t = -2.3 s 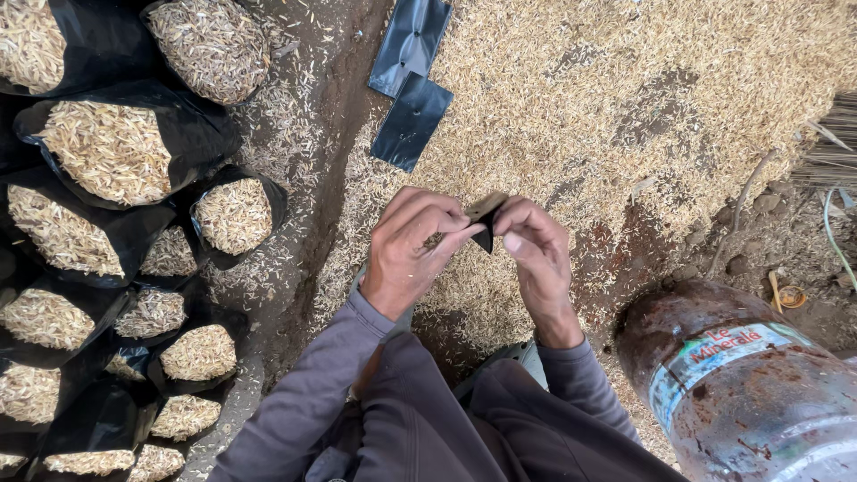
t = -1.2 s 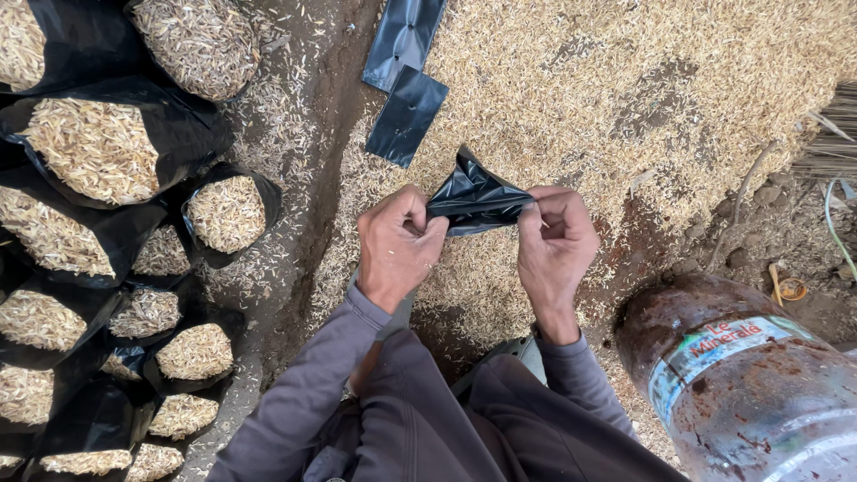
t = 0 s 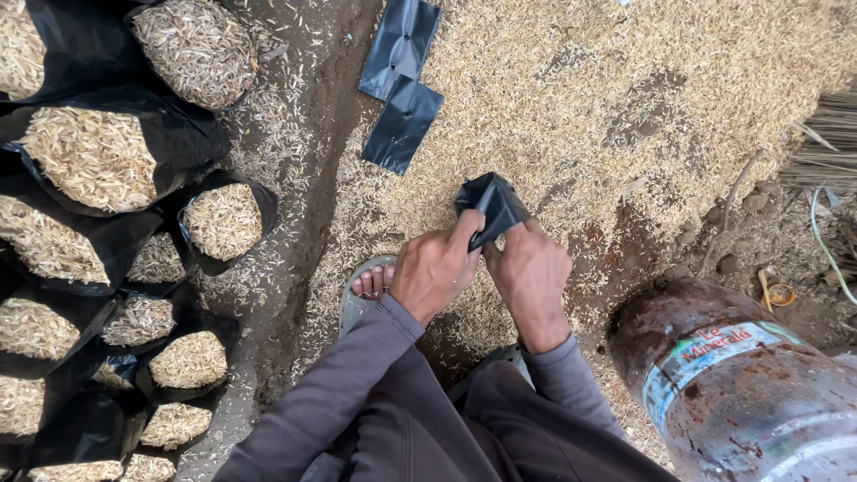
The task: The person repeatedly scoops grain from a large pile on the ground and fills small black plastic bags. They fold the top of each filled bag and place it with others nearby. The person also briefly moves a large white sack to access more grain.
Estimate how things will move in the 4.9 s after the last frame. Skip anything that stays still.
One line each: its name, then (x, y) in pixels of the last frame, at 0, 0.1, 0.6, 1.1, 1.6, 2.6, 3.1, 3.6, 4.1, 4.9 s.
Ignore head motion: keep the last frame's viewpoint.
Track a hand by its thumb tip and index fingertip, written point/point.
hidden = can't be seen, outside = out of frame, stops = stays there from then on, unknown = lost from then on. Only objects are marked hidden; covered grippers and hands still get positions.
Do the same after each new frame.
small black plastic bag: (490, 206) (489, 208) (434, 169) (504, 184) (489, 188) (495, 185) (509, 190) (514, 188) stops
left hand: (474, 240)/(473, 221) (469, 238)/(464, 222) (413, 171)/(401, 158) (490, 188)/(484, 169) (481, 187)/(477, 172) (473, 200)/(468, 176) (487, 194)/(507, 158) (489, 179)/(488, 165) (493, 173)/(491, 167) (500, 186)/(470, 198)
right hand: (488, 238)/(506, 233) (491, 233)/(506, 236) (445, 244)/(465, 199) (556, 238)/(561, 204) (526, 238)/(522, 187) (509, 194)/(542, 164) (520, 206)/(535, 154) (542, 188)/(551, 170) (544, 195)/(550, 177) (492, 304)/(484, 274)

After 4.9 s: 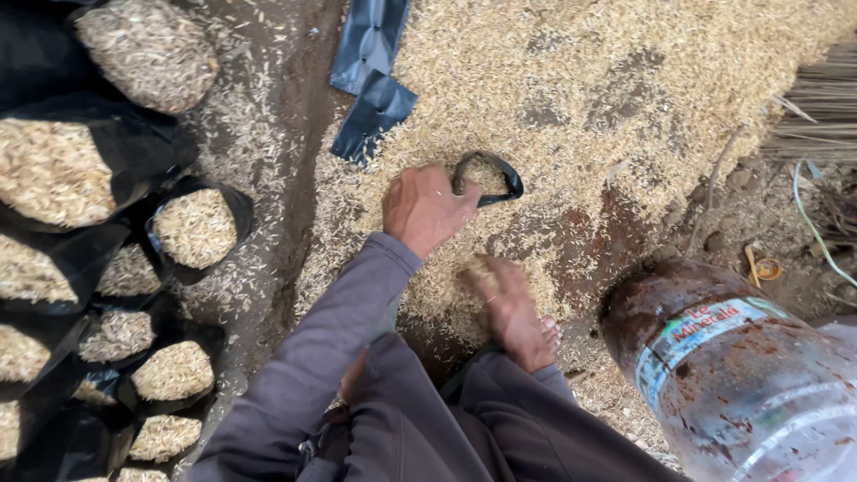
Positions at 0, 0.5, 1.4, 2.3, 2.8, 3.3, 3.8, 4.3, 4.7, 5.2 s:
small black plastic bag: (486, 178) (473, 179) (473, 196) (469, 196) (463, 189) (461, 191) (470, 196) (482, 205) (474, 200) (478, 208)
left hand: (471, 181)/(442, 195) (470, 211)/(448, 229) (478, 197)/(467, 158) (456, 199)/(430, 201) (450, 213)/(437, 226) (448, 216)/(440, 227) (448, 220)/(449, 154) (477, 201)/(474, 172) (456, 187)/(443, 190) (468, 222)/(458, 170)
right hand: (472, 299)/(462, 270) (494, 228)/(496, 176) (503, 190)/(505, 152) (499, 289)/(506, 259) (477, 237)/(483, 189) (476, 204)/(477, 211) (522, 201)/(540, 169) (531, 190)/(536, 168) (471, 223)/(474, 206) (493, 218)/(501, 225)

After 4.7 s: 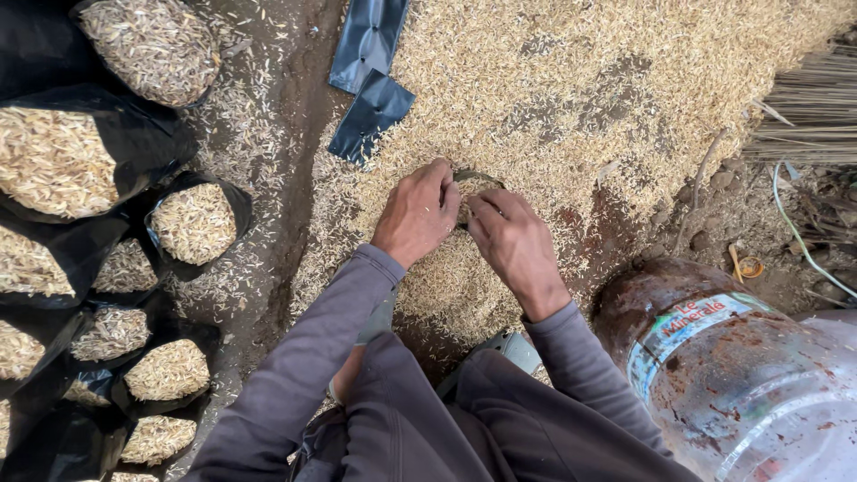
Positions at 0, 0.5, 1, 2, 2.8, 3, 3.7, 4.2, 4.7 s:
small black plastic bag: (473, 195) (476, 204) (471, 213) (472, 194) (481, 193) (481, 181) outside outside hidden
small black plastic bag: (370, 116) (370, 116) (370, 116) (370, 116) (370, 116) (370, 116) (370, 116) (370, 116) (375, 137)
left hand: (455, 182)/(442, 185) (467, 217)/(457, 166) (455, 218)/(444, 174) (459, 217)/(438, 218) (456, 215)/(443, 178) (443, 217)/(426, 165) outside outside (235, 478)/(213, 456)
right hand: (470, 218)/(473, 201) (491, 213)/(499, 220) (480, 224)/(511, 181) (475, 197)/(477, 164) (486, 183)/(502, 194) (493, 170)/(493, 158) (422, 129)/(406, 94) (430, 157)/(422, 152) (404, 132)/(414, 113)

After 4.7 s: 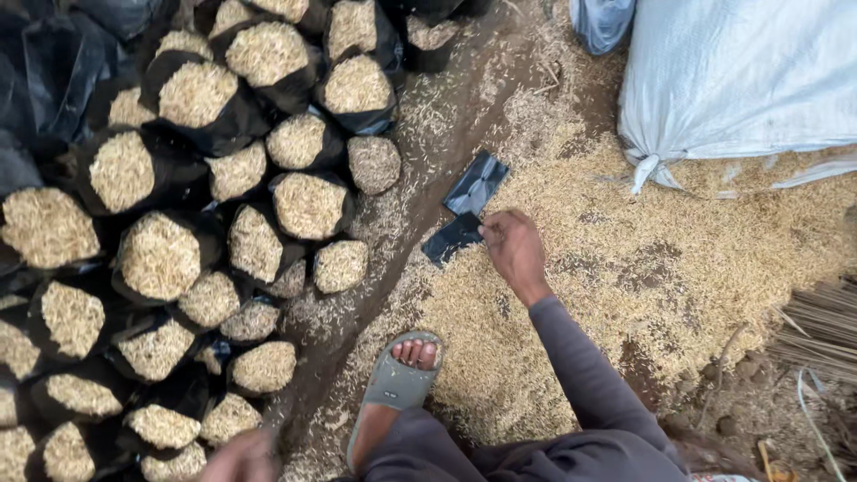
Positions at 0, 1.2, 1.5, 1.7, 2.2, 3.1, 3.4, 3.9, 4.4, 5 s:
small black plastic bag: (453, 238) (537, 298) (517, 308) (510, 309) (523, 309) (546, 309) (530, 318) (533, 319) (520, 324) (500, 321)
left hand: (285, 437)/(283, 406) (500, 307)/(485, 291) (542, 336)/(527, 330) (520, 317)/(511, 322) (510, 283)/(489, 284) (528, 327)/(518, 319) (535, 330)/(520, 333) (532, 329)/(533, 307) (526, 332)/(529, 309) (503, 320)/(513, 300)
right hand: (479, 230)/(489, 220) (575, 323)/(584, 314) (535, 334)/(547, 339) (517, 334)/(532, 345) (526, 259)/(537, 266) (563, 321)/(575, 324) (552, 341)/(569, 324) (567, 344)/(570, 332) (565, 339)/(581, 320) (552, 337)/(568, 325)

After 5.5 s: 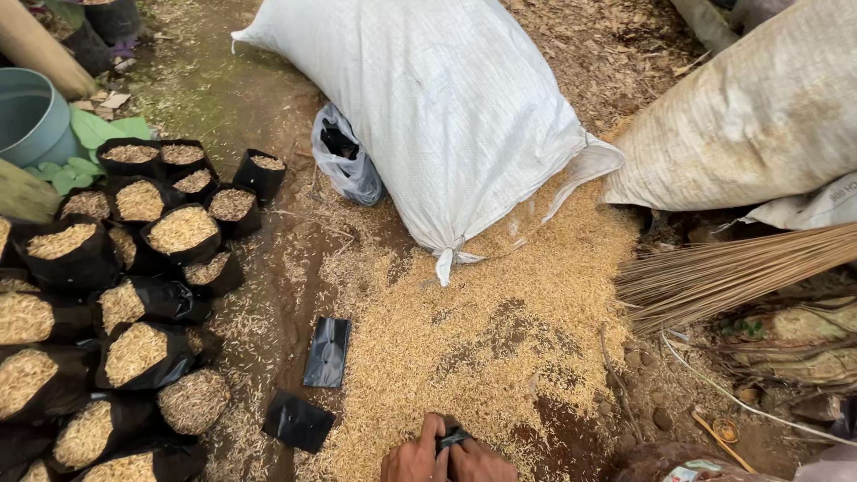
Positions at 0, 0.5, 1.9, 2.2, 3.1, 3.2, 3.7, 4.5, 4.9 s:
small black plastic bag: (451, 438) (441, 413) (436, 409) (451, 414) (470, 435) (469, 430) (474, 429) (469, 414) (469, 414)
left hand: (439, 450)/(436, 431) (428, 440)/(427, 427) (427, 422)/(417, 418) (437, 422)/(428, 416) (471, 452)/(467, 438) (470, 451)/(467, 437) (464, 444)/(455, 444) (425, 261)/(413, 246) (423, 262)/(415, 251)
right hand: (453, 454)/(455, 447) (441, 429)/(439, 420) outside/(442, 462) outside/(462, 461) (478, 439)/(469, 418) (482, 441)/(479, 417) (489, 436)/(477, 424) (526, 233)/(523, 225) (471, 177)/(467, 171)

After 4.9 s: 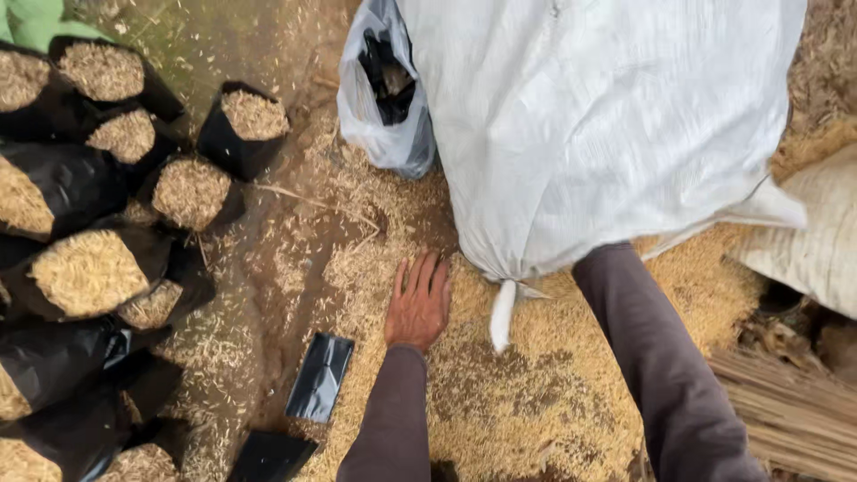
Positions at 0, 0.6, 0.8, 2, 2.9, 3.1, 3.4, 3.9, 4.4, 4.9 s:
large white woven sack: (596, 120) (592, 123) (588, 150) (567, 172) (586, 172) (575, 170) (568, 165) (568, 160) (569, 155) (549, 163)
right hand: (558, 169)/(555, 157) (529, 127)/(528, 116) (540, 159)/(540, 146) (580, 248)/(589, 235) (593, 233)/(604, 218) (568, 220)/(579, 206) (559, 260)/(570, 244) (586, 217)/(600, 203) (603, 245)/(619, 229) (601, 255)/(616, 242)

